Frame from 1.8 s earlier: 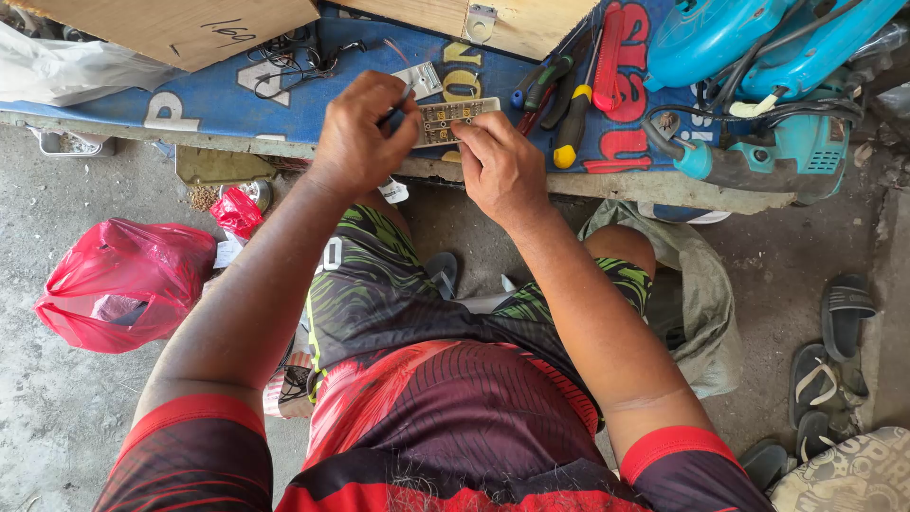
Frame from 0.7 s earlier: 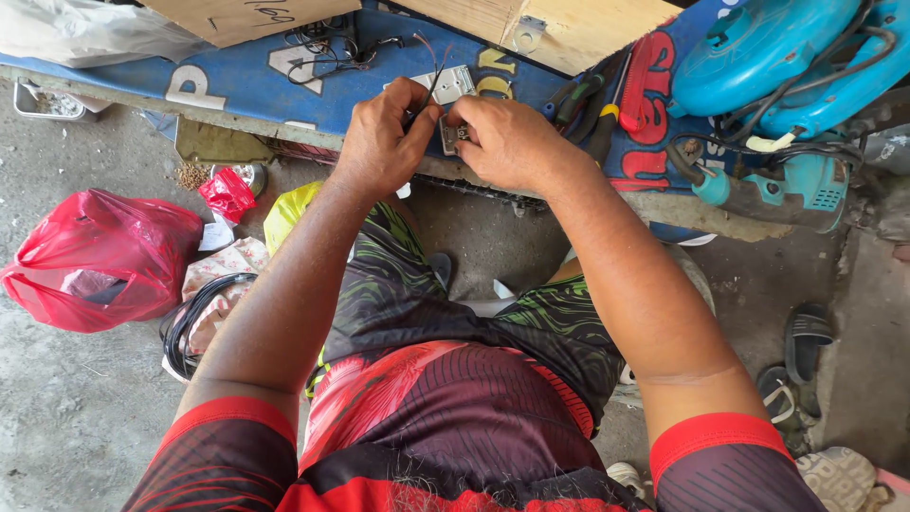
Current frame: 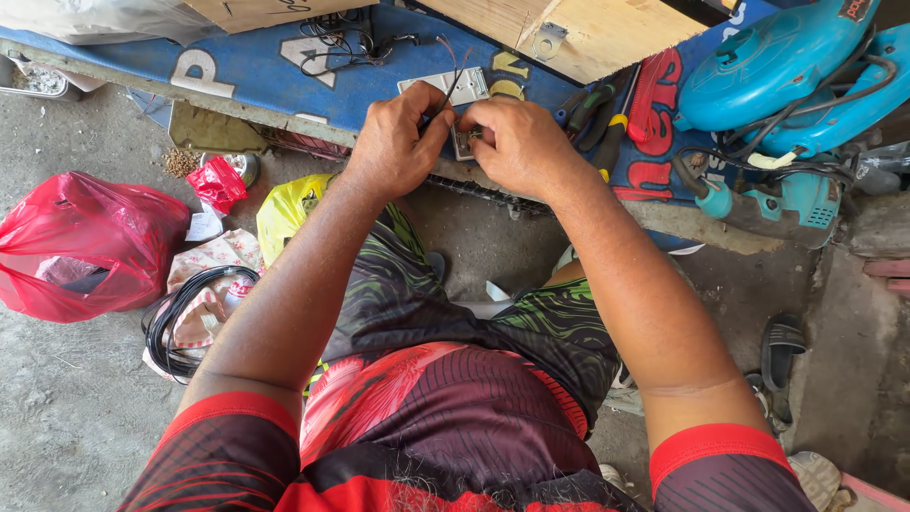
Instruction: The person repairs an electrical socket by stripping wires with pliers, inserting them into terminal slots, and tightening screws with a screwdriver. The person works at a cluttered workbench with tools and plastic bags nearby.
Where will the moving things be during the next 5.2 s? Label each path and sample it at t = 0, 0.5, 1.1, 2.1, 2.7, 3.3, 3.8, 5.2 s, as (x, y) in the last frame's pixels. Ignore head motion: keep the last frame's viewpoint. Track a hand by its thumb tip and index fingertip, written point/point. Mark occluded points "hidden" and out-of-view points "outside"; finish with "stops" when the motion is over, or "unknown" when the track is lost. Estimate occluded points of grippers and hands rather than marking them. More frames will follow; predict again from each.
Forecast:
white electrical socket body: (468, 139) (467, 139) (488, 130) (477, 132) (484, 155) (479, 84) (445, 61) (449, 90)
green-handled long-nose pliers: (594, 111) (594, 111) (594, 111) (594, 111) (594, 111) (596, 95) (657, 76) (462, 215)
black cord with stripped ends: (449, 90) (439, 81) (447, 91) (435, 84) (436, 96) (438, 42) (410, 39) (399, 68)
left hand: (448, 115)/(439, 108) (439, 105)/(436, 97) (458, 151)/(442, 114) (445, 125)/(430, 102) (456, 126)/(434, 131) (459, 95)/(467, 83) (419, 49)/(461, 60) (425, 93)/(463, 76)
right hand: (477, 144)/(468, 130) (479, 144)/(478, 126) (498, 149)/(511, 87) (479, 159)/(489, 113) (488, 184)/(491, 133) (566, 115)/(602, 101) (672, 80)/(676, 68) (471, 262)/(469, 267)

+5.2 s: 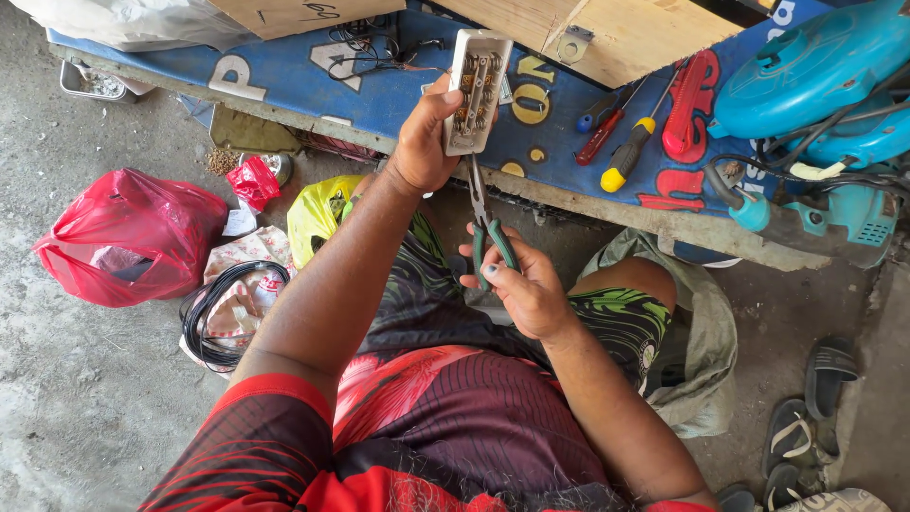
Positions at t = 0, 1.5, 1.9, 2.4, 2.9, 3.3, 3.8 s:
white electrical socket body: (476, 92) (477, 99) (464, 86) (454, 96) (476, 123) (492, 135) (492, 131)
green-handled long-nose pliers: (483, 220) (483, 214) (484, 211) (488, 219) (490, 242) (497, 246) (495, 249)
black cord with stripped ends: (427, 70) (426, 77) (418, 64) (480, 175) (420, 101) hidden hidden
left hand: (452, 95)/(491, 78) (455, 93)/(498, 108) (434, 58)/(487, 88) (415, 68)/(478, 93) (456, 130)/(497, 125) (474, 152)/(513, 126) (478, 142)/(506, 121)
right hand: (491, 268)/(489, 273) (471, 236)/(479, 259) (474, 225)/(480, 239) (479, 237)/(482, 244) (485, 269)/(473, 269) (488, 269)/(487, 281) (490, 269)/(485, 284)

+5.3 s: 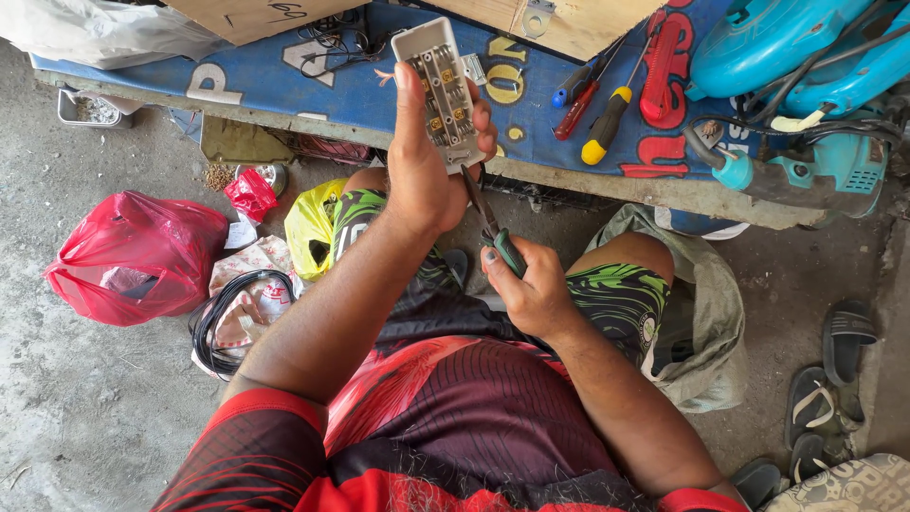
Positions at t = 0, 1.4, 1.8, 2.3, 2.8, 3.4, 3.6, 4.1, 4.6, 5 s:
white electrical socket body: (439, 97) (457, 123) (464, 127) (472, 127) (495, 135) (472, 108) (450, 94) (443, 101) (438, 95) (474, 104)
green-handled long-nose pliers: (492, 230) (501, 237) (504, 235) (501, 241) (512, 254) (513, 228) (523, 211) (534, 177) (524, 192) (497, 238)
black cord with stripped ends: (481, 175) hidden hidden hidden (530, 217) (496, 185) (486, 175) (488, 178) (488, 165) (509, 181)
left hand: (393, 74)/(470, 94) (410, 101)/(485, 115) (425, 97)/(493, 121) (430, 97)/(503, 125) (454, 107)/(529, 125) (426, 82)/(500, 96) (404, 69)/(481, 87) (401, 80)/(478, 90) (410, 78)/(481, 92) (437, 79)/(502, 92)
right hand: (487, 253)/(488, 272) (522, 272)/(513, 293) (515, 255)/(510, 274) (513, 266)/(506, 287) (543, 275)/(543, 302) (535, 262)/(528, 285) (521, 246)/(517, 235) (530, 208)/(551, 192) (510, 210)/(530, 210) (515, 267)/(493, 290)

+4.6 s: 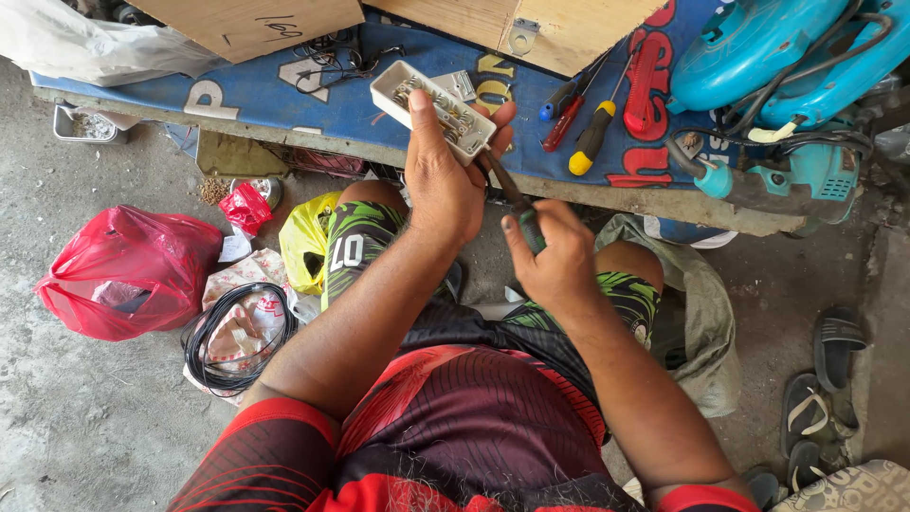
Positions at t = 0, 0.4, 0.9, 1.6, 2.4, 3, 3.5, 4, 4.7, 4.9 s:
white electrical socket body: (434, 112) (468, 120) (442, 122) (445, 122) (448, 129) (463, 137) (465, 142) (498, 155) (452, 143) (446, 139)
green-handled long-nose pliers: (518, 203) (492, 248) (593, 166) (628, 122) (493, 254) (492, 258) (493, 255) (500, 254) (497, 243) (528, 222)
black cord with stripped ends: (482, 178) (503, 193) (472, 193) (476, 203) (397, 122) (414, 131) (417, 131) (485, 123) (477, 229) (475, 218)
left hand: (407, 97)/(474, 109) (432, 97)/(494, 108) (403, 100)/(471, 110) (404, 103)/(474, 108) (401, 148)/(482, 90) (428, 161)/(493, 103) (432, 156)/(495, 109) (491, 196)/(505, 147) (408, 121)/(473, 128) (405, 125)/(471, 136)
right hand: (504, 221)/(523, 221) (510, 276)/(489, 299) (601, 203)/(575, 215) (649, 154)/(626, 150) (491, 286)/(475, 282) (493, 290)/(477, 280) (492, 285)/(478, 274) (490, 277)/(499, 297) (494, 263)/(497, 270) (519, 248)/(517, 252)

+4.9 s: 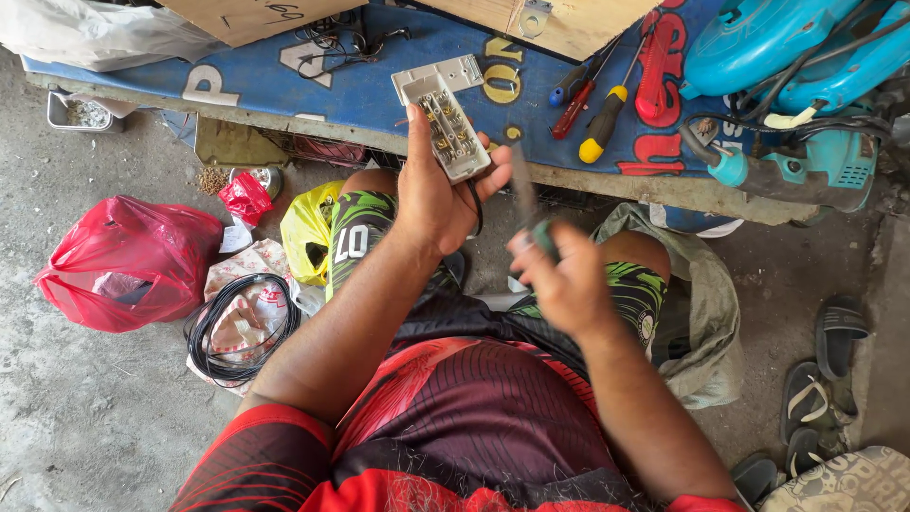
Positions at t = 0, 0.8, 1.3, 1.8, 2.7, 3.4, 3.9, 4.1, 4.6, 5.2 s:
white electrical socket body: (446, 128) (463, 141) (465, 152) (441, 123) (488, 131) (500, 136) (502, 139) (510, 147) (506, 161) (502, 170)
green-handled long-nose pliers: (530, 213) (600, 87) stops
black cord with stripped ends: (476, 209) (520, 196) (493, 207) (550, 174) (502, 189) (509, 192) (509, 205) (507, 200) (498, 210) (495, 223)
left hand: (404, 113)/(472, 124) (422, 130)/(487, 136) (425, 134)/(489, 146) (403, 104)/(462, 109) (441, 133)/(500, 127) (504, 195)/(511, 131) (503, 199)/(507, 126) (502, 209)/(498, 116) (494, 222)/(496, 136) (504, 233)/(498, 138)
right hand: (522, 240)/(519, 244) (495, 182)/(510, 169) (487, 204)/(491, 186) (560, 222)/(556, 211) (507, 219)/(510, 197) (505, 224)/(518, 203) (522, 206)/(526, 188) (515, 203)/(518, 193) (506, 215)/(508, 207) (501, 219)/(507, 212)

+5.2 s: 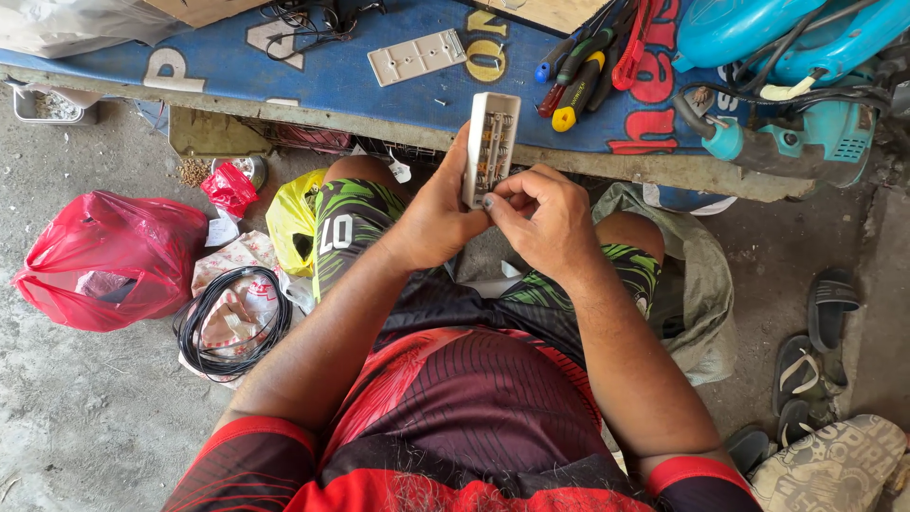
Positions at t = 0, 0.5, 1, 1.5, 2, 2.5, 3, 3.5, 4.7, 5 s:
white electrical socket body: (491, 148) (487, 143) (484, 140) (499, 144) (500, 144) (511, 151) (507, 156) (460, 138) (425, 118) (425, 122)
black cord with stripped ends: (485, 205) (492, 203) (496, 194) (489, 197) (505, 191) (488, 212) (533, 199) (555, 198) (495, 185) (493, 192)
left hand: (494, 215)/(485, 114) (469, 199)/(478, 122) (461, 172)/(497, 128) (473, 177)/(509, 134) (481, 187)/(509, 131) (477, 170)/(516, 155) (473, 188)/(513, 143) (438, 160)/(482, 119) (405, 104)/(455, 119) (411, 109)/(459, 115)
right hand: (491, 201)/(497, 193) (503, 196)/(514, 192) (504, 191)/(503, 189) (493, 205)/(499, 200) (483, 196)/(494, 192) (491, 206)/(494, 201) (559, 183)/(540, 198) (549, 202)/(537, 215) (501, 208)/(487, 187) (504, 213)/(489, 191)

